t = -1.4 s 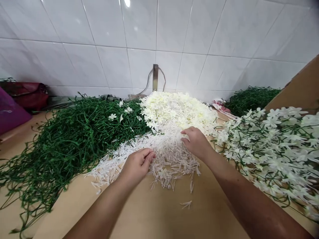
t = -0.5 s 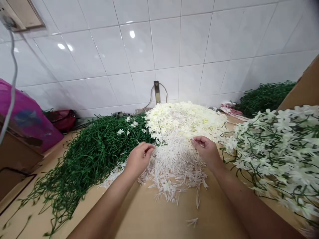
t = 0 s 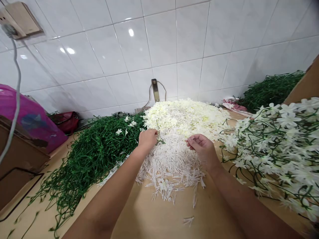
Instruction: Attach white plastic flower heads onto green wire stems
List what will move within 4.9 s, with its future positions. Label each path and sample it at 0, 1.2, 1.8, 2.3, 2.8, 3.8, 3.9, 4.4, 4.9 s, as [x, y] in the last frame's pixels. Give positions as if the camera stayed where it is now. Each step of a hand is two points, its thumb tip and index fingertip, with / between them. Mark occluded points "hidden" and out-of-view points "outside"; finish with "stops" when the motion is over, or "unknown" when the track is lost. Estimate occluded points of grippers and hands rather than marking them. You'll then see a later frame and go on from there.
white plastic flower head: hidden [161, 159] [159, 158] [160, 158] [160, 158] [161, 161] [161, 162] [168, 159] [167, 160]
white plastic stamen: [188, 141] [162, 158] [163, 160] [164, 160] [163, 161] [164, 161] [164, 162] [170, 159] [170, 159]
left hand: [156, 136]/[158, 137] [162, 161]/[161, 157] [161, 163]/[159, 158] [161, 162]/[158, 157] [161, 161]/[159, 157] [167, 161]/[161, 161] [168, 162]/[162, 163] [154, 143]/[157, 139] [146, 131]/[146, 133]
right hand: [187, 138]/[190, 140] [164, 158]/[166, 160] [163, 160]/[165, 161] [166, 160]/[165, 162] [166, 160]/[165, 164] [166, 161]/[166, 164] [165, 162]/[166, 165] [167, 160]/[167, 158] [166, 161]/[165, 160]

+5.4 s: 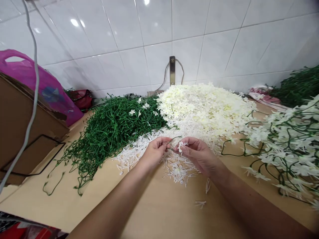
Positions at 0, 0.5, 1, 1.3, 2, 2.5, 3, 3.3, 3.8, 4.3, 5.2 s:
white plastic flower head: [180, 147] [170, 161] [176, 148] [177, 146] [174, 148] [173, 151] stops
green wire stem: [172, 139] [171, 144] [166, 157] [171, 151] [167, 167] [166, 165] [168, 165] [169, 165] [169, 163] [168, 162] [166, 163]
white plastic stamen: [184, 144] [174, 157] [179, 146] [180, 145] [177, 148] [177, 150] stops
left hand: [171, 146]/[172, 142] [174, 146]/[172, 148] [171, 145]/[171, 149] [174, 149]/[173, 155] [172, 150]/[170, 157] [171, 149]/[168, 158] [172, 151]/[168, 160] [170, 155]/[165, 160] [172, 150]/[168, 158] [172, 148]/[171, 158] [172, 147]/[170, 158]
right hand: [182, 148]/[182, 146] [168, 161]/[173, 160] [177, 150]/[179, 148] [178, 147]/[180, 145] [173, 151]/[178, 150] [172, 152]/[176, 152] [172, 154]/[177, 154] [170, 156]/[176, 156] [171, 153]/[176, 153] [174, 150]/[176, 151] [173, 153]/[175, 153]

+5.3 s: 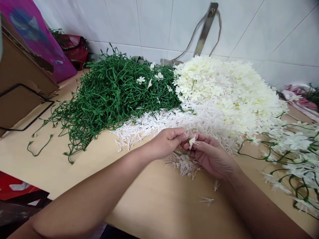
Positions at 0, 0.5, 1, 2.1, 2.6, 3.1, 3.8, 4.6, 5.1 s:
white plastic flower head: [192, 142] [188, 143] [190, 143] [190, 144] [190, 140] [204, 136] [202, 157] [200, 189] [195, 181]
green wire stem: [179, 153] [179, 151] [184, 152] [187, 153] [186, 152] [195, 129] [166, 129] [179, 178] [181, 172]
white plastic stamen: [196, 143] [192, 141] [192, 142] [191, 142] [191, 140] hidden hidden [209, 193] [203, 185]
white plastic stamen: hidden hidden hidden hidden hidden hidden hidden [212, 137] [215, 127]
left hand: [189, 135]/[185, 147] [187, 135]/[180, 144] [188, 136]/[180, 145] [187, 139]/[183, 148] [186, 138]/[184, 147] [194, 143]/[192, 147] [170, 105]/[167, 115] [198, 158]/[193, 161] [198, 166]/[197, 169]
right hand: [192, 143]/[192, 142] [188, 142]/[188, 148] [188, 142]/[190, 148] [187, 145]/[188, 148] [186, 142]/[191, 148] [203, 134]/[209, 141] [188, 150]/[185, 154] [210, 133]/[209, 135] [214, 130]/[215, 123]

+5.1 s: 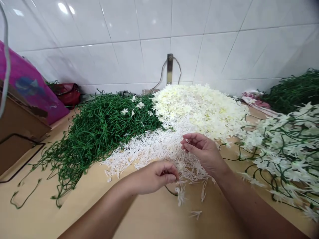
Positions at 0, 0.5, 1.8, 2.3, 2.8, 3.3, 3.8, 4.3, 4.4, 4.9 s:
green wire stem: [168, 189] [160, 180] stops
white plastic stamen: [184, 141] [192, 138] [184, 145] [182, 145] [180, 145] [181, 147] hidden hidden hidden [182, 145]
left hand: [178, 180]/[178, 183] [162, 131]/[160, 130] [181, 141]/[177, 142] [179, 142]/[175, 144] [181, 145]/[177, 146] [184, 147]/[177, 150] [181, 144]/[176, 147] [184, 143]/[179, 143] [184, 143]/[179, 142] [184, 143]/[178, 144]
right hand: [183, 145]/[185, 138] [191, 137]/[188, 138] [183, 145]/[185, 147] [183, 144]/[185, 147] [183, 145]/[185, 147] [185, 145]/[184, 149] [182, 146]/[183, 148] [181, 145]/[184, 147] [181, 145]/[184, 147] [181, 147]/[184, 144]

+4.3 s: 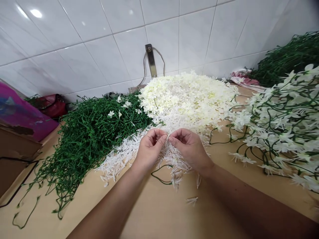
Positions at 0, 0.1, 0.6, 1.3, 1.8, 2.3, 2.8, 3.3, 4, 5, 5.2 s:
white plastic flower head: [174, 182] [174, 182] [174, 182] [174, 182] [169, 180] [162, 177] [156, 175] [158, 166] [161, 171] [166, 171] [166, 169]
green wire stem: [154, 175] [154, 175] [154, 175] [164, 181] [141, 163] [129, 155] [146, 171] [148, 167] [149, 170] [153, 170] [153, 169]
white plastic flower head: [167, 138] [167, 138] [166, 137] [170, 142] [163, 149] [156, 158] [160, 154] stops
white plastic stamen: hidden hidden hidden hidden hidden hidden [160, 174] [162, 164] [163, 170] [167, 169] [167, 166]
white plastic stamen: hidden hidden [169, 138] [172, 140] [166, 147] [158, 156] [162, 152] [163, 151] [159, 152] stops
left hand: [170, 136]/[166, 137] [170, 135]/[166, 136] [170, 136]/[165, 138] [169, 171]/[173, 168] [147, 146]/[144, 145] [134, 139]/[132, 142] [159, 155]/[157, 156] [159, 153]/[157, 156] [158, 151]/[155, 154] [160, 150]/[155, 154] [161, 149]/[155, 154]
right hand: [168, 138]/[173, 140] [168, 138]/[173, 140] [167, 141]/[171, 137] [166, 143]/[172, 146] [163, 150]/[168, 152] [156, 160]/[162, 160] [161, 153]/[164, 156] [162, 153]/[168, 155] [156, 155]/[161, 159] stops

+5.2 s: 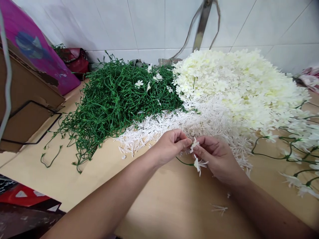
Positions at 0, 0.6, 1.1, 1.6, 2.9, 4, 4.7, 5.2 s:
white plastic stamen: [220, 209] [220, 209] [220, 209] [220, 209] [220, 209] hidden [228, 192] [251, 192]
left hand: [198, 141]/[188, 144] [193, 138]/[188, 142] [196, 140]/[189, 148] [199, 140]/[188, 147] [192, 130]/[187, 134] [168, 124]/[170, 125] [155, 124]/[156, 122] [148, 116]/[150, 118]
right hand: [191, 146]/[194, 152] [196, 145]/[198, 146] stops

